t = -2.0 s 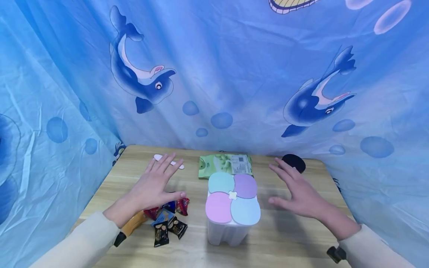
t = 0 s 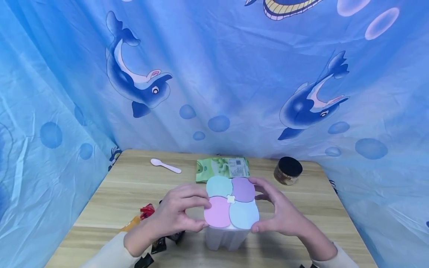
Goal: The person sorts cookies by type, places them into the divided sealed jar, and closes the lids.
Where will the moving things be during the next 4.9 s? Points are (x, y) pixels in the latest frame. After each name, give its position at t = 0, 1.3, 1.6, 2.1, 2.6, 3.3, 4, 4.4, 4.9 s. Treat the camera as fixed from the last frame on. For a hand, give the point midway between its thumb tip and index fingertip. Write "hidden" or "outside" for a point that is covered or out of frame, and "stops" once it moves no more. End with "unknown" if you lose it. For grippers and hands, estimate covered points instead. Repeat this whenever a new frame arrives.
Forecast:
pink flip lid of the divided jar: (217, 211) (222, 206) (226, 203) (229, 199) stops
left hand: (206, 216) (208, 205) (212, 198) (217, 192) (218, 192) (218, 190) (183, 189) (152, 200) (144, 213)
right hand: (247, 203) (247, 203) (247, 203) (247, 203) (249, 199) (238, 210) stops

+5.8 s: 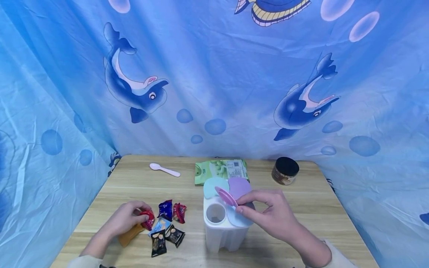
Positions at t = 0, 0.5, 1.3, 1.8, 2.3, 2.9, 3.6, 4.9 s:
bright red triangular cookie packet: (147, 219) (148, 217) (165, 191) (196, 207) (207, 209) (212, 209) stops
left hand: (144, 217) (144, 213) (158, 185) (192, 196) (207, 201) (209, 212) (205, 218) (215, 212)

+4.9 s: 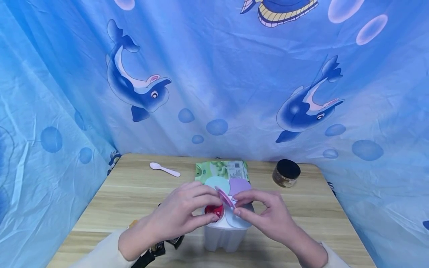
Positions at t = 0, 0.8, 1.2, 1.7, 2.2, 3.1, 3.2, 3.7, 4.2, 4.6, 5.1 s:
dark blue triangular cookie packet: (166, 213) (166, 213) (166, 213) (166, 213) (165, 210) (164, 205) (164, 202) (172, 187) (199, 194) (211, 203) (215, 210)
left hand: (217, 215) (207, 217) (179, 194) (162, 199) (160, 207) (160, 204) (159, 201) (165, 187) (190, 196) (205, 206) (212, 215)

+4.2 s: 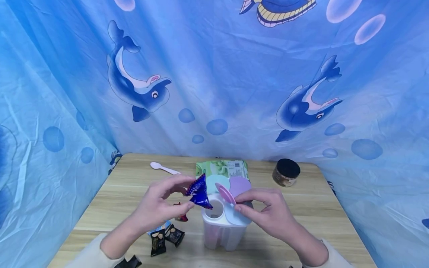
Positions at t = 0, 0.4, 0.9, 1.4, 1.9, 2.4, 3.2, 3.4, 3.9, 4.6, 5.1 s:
dark blue triangular cookie packet: (199, 192) (211, 200) (215, 208) (217, 209) (220, 209) (220, 208) (216, 211) stops
left hand: (190, 194) (205, 204) (212, 213) (207, 212) (210, 219) (211, 219) (211, 218) (199, 202) (180, 198) (177, 209) (175, 211)

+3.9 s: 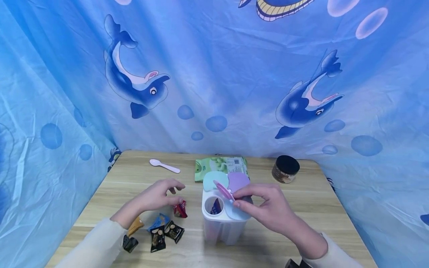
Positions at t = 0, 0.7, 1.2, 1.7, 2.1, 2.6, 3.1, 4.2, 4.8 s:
dark red triangular cookie packet: (180, 208) (181, 207) (180, 209) (178, 200) (184, 190) (201, 198) (212, 202) stops
left hand: (179, 195) (177, 206) (175, 208) (174, 199) (178, 187) (196, 200) (213, 201) (207, 210) (205, 208)

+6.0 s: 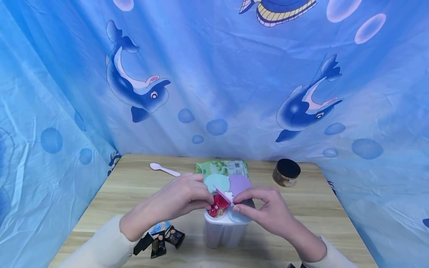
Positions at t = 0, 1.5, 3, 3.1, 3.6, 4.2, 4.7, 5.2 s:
pink flip lid of the divided jar: (224, 197) (225, 197) (218, 206) stops
left hand: (209, 210) (214, 216) (211, 209) (210, 210) (208, 197) (208, 191) (204, 188) (202, 190)
right hand: (230, 207) (232, 208) (239, 208) (240, 209) (241, 201) (241, 193) (242, 191) (244, 189)

